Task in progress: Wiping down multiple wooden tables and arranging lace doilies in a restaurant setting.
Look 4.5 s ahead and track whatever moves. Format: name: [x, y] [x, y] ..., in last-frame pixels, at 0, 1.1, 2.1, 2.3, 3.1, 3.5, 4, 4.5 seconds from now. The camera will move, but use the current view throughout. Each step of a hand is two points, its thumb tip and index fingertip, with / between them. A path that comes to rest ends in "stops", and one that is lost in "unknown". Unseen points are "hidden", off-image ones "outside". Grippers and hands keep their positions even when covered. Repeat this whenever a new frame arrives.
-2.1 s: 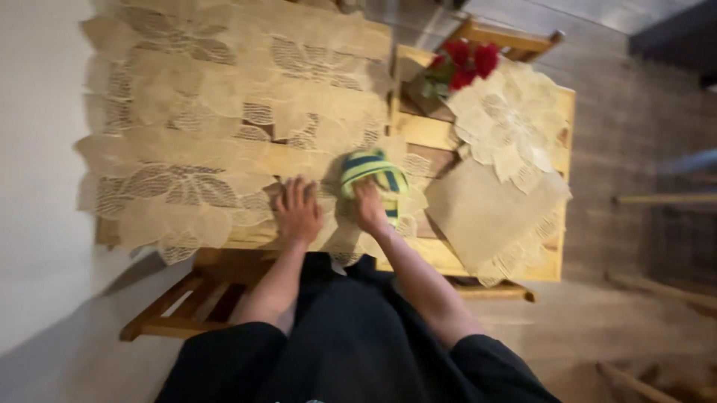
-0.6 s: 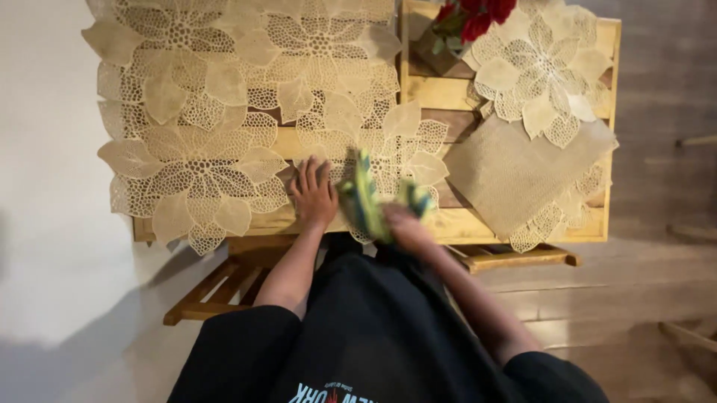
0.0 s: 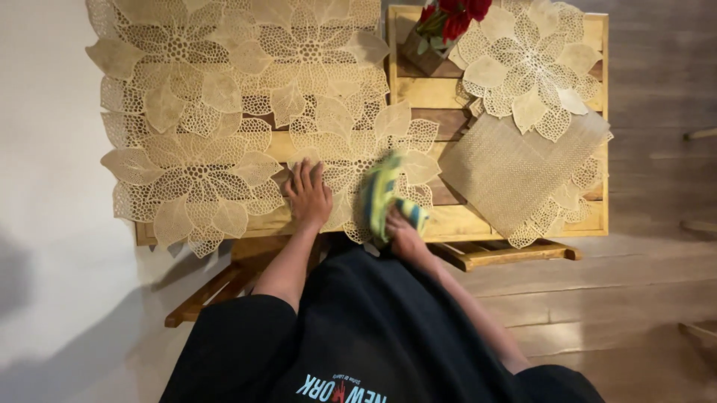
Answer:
green and blue striped cloth: [387, 198] [471, 188] [420, 183] [422, 185] [394, 195] [432, 171] [380, 180] [390, 170]
cream flower-shaped lace doily: [358, 166] [344, 132] [323, 162] [314, 147] [309, 150] [326, 160] [317, 161] [317, 161]
left hand: [324, 186]/[318, 162] [308, 190]/[307, 201] [309, 217]/[286, 186] [280, 180]/[247, 176] [326, 197]/[340, 176] [341, 202]/[325, 174] [321, 200]/[306, 167] [328, 197]/[308, 169]
right hand: [391, 239]/[380, 219] [474, 203]/[478, 188] [433, 192]/[431, 182] [434, 194]/[433, 182] [407, 196]/[404, 186] [427, 194]/[428, 186] [372, 219]/[363, 200] [387, 197]/[383, 187]

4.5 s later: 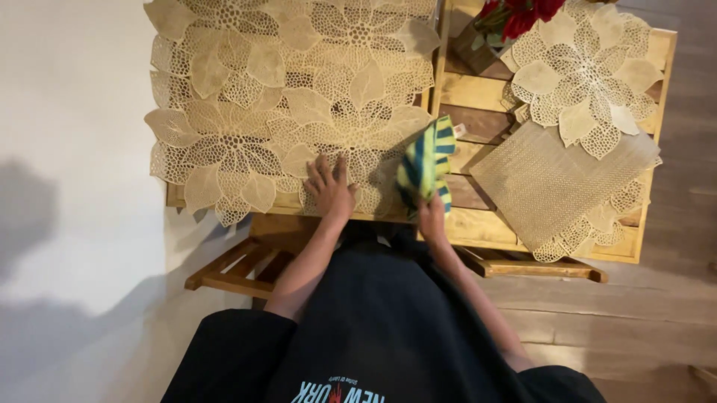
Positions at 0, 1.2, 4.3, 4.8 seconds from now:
green and blue striped cloth: [426, 166] [441, 182] hidden [617, 236]
left hand: [357, 185]/[342, 154] [378, 187]/[376, 163] unknown
right hand: [418, 193]/[415, 182] [432, 210]/[430, 208] unknown

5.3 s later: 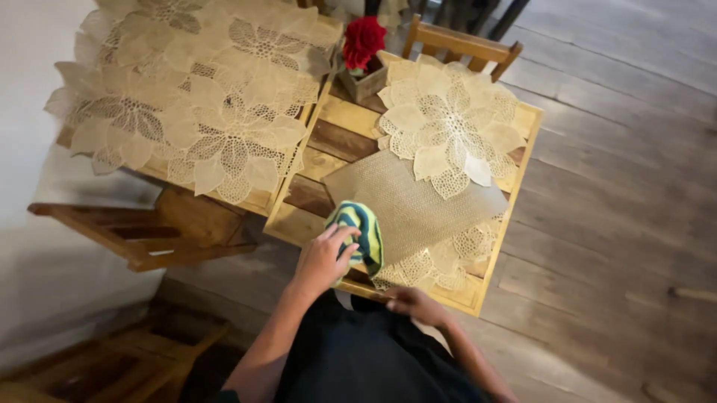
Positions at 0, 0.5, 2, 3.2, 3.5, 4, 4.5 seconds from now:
green and blue striped cloth: [358, 233] [396, 298] [682, 358] [626, 117] [598, 69] [575, 94] [550, 87]
cream flower-shaped lace doily: [450, 123] [450, 123] [450, 123] [450, 123] [477, 122] [496, 149] [520, 175]
left hand: [359, 246]/[358, 237] [412, 345]/[404, 305] [668, 358]/[659, 340] [541, 168]/[514, 151] [522, 163]/[501, 153] [529, 196]/[522, 196] [564, 186]/[543, 194]
right hand: [391, 308]/[385, 295] [410, 295]/[397, 289] [690, 355]/[675, 343] [635, 106]/[617, 109] [607, 60]/[592, 62] [577, 83]/[564, 86] [562, 96]/[549, 100]

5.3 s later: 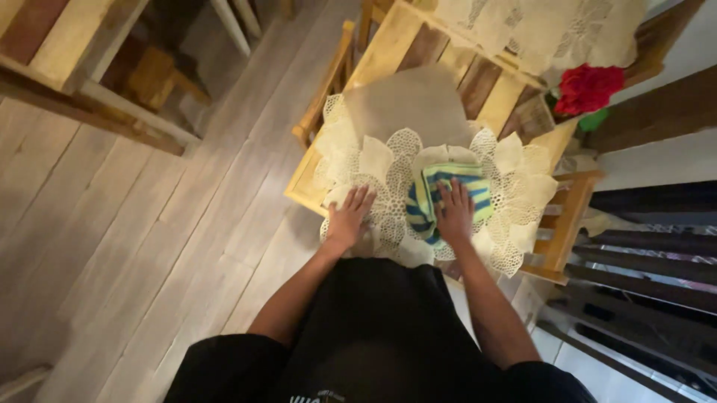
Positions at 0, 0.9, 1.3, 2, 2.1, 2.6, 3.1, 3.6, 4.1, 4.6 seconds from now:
green and blue striped cloth: [447, 199] [485, 214] [493, 225] [497, 203] [488, 199] [484, 211] [488, 218] [481, 221] [479, 222] [486, 225]
cream flower-shaped lace doily: [398, 201] [398, 201] [428, 199] [464, 206] [464, 206] [464, 206] [464, 206] [464, 206] [435, 221] [451, 221]
left hand: [368, 226]/[373, 191] [402, 216]/[377, 189] [429, 216]/[408, 183] [417, 236]/[405, 207] [415, 234]/[404, 206] [417, 231]/[409, 206] [431, 230]/[436, 214] [439, 237]/[441, 221] [379, 260]/[356, 254] [408, 245]/[396, 230]
right hand: [431, 209]/[434, 184] [474, 231]/[483, 210] [478, 238]/[486, 215] [490, 208]/[503, 183] [490, 207]/[511, 180] [476, 223]/[496, 196] [473, 231]/[487, 199] [475, 232]/[482, 211] [478, 230]/[485, 214] [481, 232]/[488, 214]

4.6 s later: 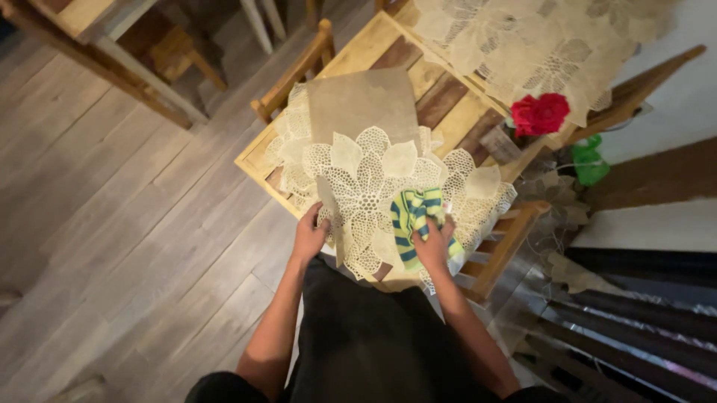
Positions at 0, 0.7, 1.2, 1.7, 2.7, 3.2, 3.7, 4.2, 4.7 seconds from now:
green and blue striped cloth: [420, 225] [368, 202] [317, 172] [320, 168] [328, 185] [371, 222] [414, 207] [338, 172] [293, 148]
cream flower-shaped lace doily: [369, 201] [330, 160] [329, 154] [326, 162] [326, 158] [319, 125] [300, 169] [287, 162] [287, 162]
left hand: [328, 219]/[322, 202] [282, 178]/[285, 168] [287, 188]/[288, 176] [292, 191]/[292, 181] [276, 185]/[279, 174] [285, 151]/[300, 111] [287, 243]/[294, 221] [288, 219]/[299, 203] [279, 217]/[287, 211]
right hand: [413, 231]/[425, 214] [375, 209]/[379, 199] [309, 163]/[318, 144] [307, 165]/[310, 145] [326, 220]/[310, 205] [373, 231]/[368, 216] [433, 205]/[437, 194] [303, 204]/[299, 184] [280, 177]/[272, 155]

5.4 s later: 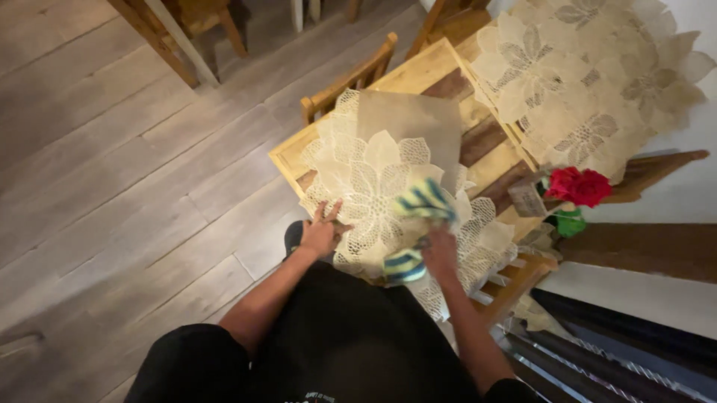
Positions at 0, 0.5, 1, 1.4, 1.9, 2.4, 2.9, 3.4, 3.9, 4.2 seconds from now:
green and blue striped cloth: [420, 226] [381, 233] [382, 223] [424, 233] [414, 220] [420, 219] [449, 242] [426, 224] [428, 203] [465, 191]
cream flower-shaped lace doily: [379, 204] [379, 204] [379, 204] [388, 178] [385, 165] [404, 167] [471, 180] [463, 44] [472, 81] [484, 59]
left hand: [338, 237]/[353, 227] [344, 230]/[352, 225] [331, 202]/[339, 196] [321, 175]/[319, 157] [332, 168]/[322, 154] [347, 183]/[346, 170] [426, 159]/[429, 159] [415, 75]/[418, 66] [431, 119]/[429, 126] [424, 127]/[426, 134]
right hand: [421, 246]/[426, 229] [360, 272]/[348, 254] [360, 247]/[356, 236] [429, 212]/[448, 198] [391, 209]/[427, 192] [405, 220]/[429, 194] [456, 250]/[460, 225] [423, 227]/[426, 206] [428, 210]/[433, 188] [486, 211]/[498, 185]

